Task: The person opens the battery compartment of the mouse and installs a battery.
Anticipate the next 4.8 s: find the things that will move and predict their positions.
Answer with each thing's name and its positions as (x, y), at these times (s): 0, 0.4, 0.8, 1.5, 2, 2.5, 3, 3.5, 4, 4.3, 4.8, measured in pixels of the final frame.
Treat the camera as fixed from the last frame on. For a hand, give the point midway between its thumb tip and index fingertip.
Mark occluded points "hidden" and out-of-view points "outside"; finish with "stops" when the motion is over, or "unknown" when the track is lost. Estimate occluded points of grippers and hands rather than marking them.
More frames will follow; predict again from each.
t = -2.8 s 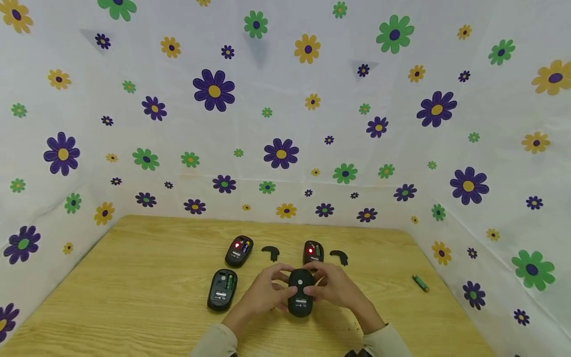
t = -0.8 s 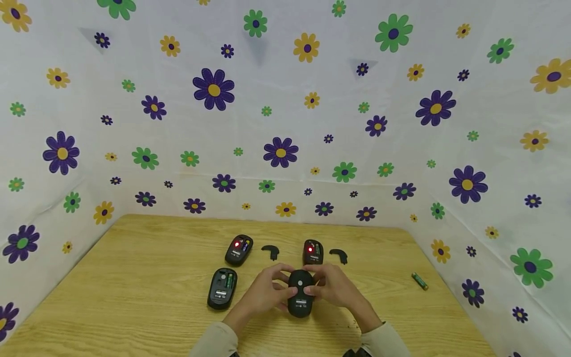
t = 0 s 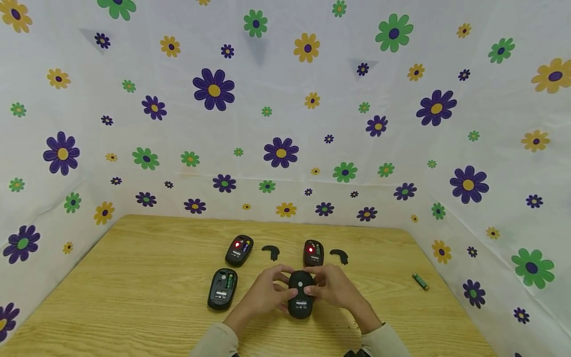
curved black battery cover: (305, 277) (305, 276) (306, 274) (307, 273) (308, 271) (309, 268) (308, 267) (325, 268) (340, 276) (345, 281) (350, 288)
right hand: (304, 278) (304, 277) (304, 276) (306, 273) (308, 270) (309, 266) (309, 265) (323, 262) (338, 270) (343, 275) (348, 282)

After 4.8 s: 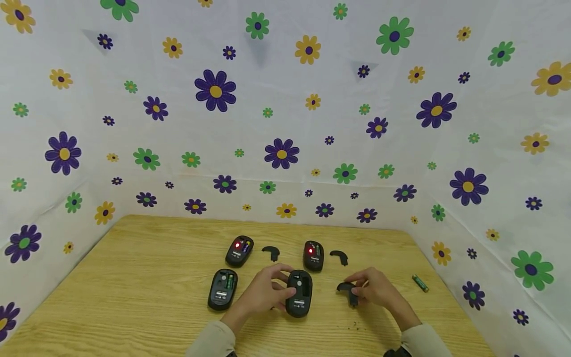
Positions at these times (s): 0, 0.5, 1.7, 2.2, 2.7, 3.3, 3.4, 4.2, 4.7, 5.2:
right hand: (348, 283) (349, 285) (352, 289) (352, 290) (352, 291) (355, 285) (359, 283) (396, 272) (406, 273) (408, 273)

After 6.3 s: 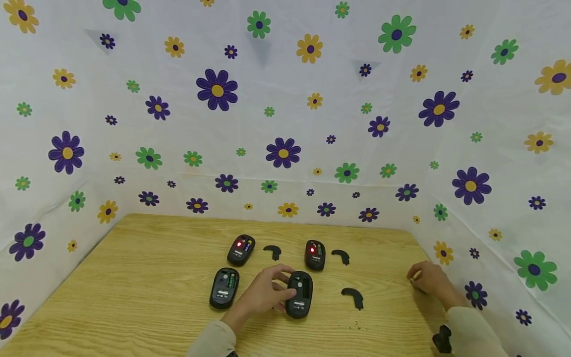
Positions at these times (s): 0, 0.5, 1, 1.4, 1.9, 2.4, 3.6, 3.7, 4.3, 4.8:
green battery: hidden (405, 280) (382, 274) (364, 271) (354, 271) (345, 272) (325, 277) (323, 277) (317, 282) (317, 286)
right hand: (408, 277) (395, 269) (373, 263) (358, 261) (349, 261) (341, 262) (323, 265) (321, 266) (316, 271) (315, 273)

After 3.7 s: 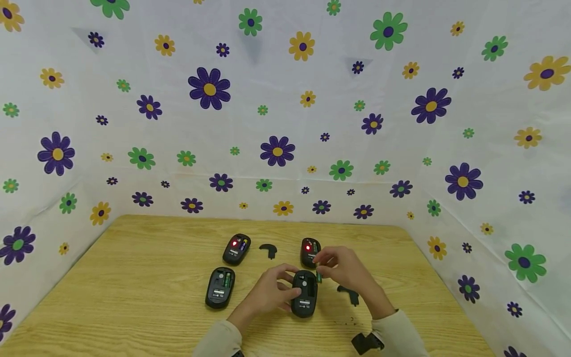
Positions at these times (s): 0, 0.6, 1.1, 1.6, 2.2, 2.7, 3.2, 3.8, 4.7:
green battery: (319, 275) (312, 280) (312, 284) stops
right hand: (317, 264) (312, 268) (310, 271) (309, 272) (308, 267) (307, 269) stops

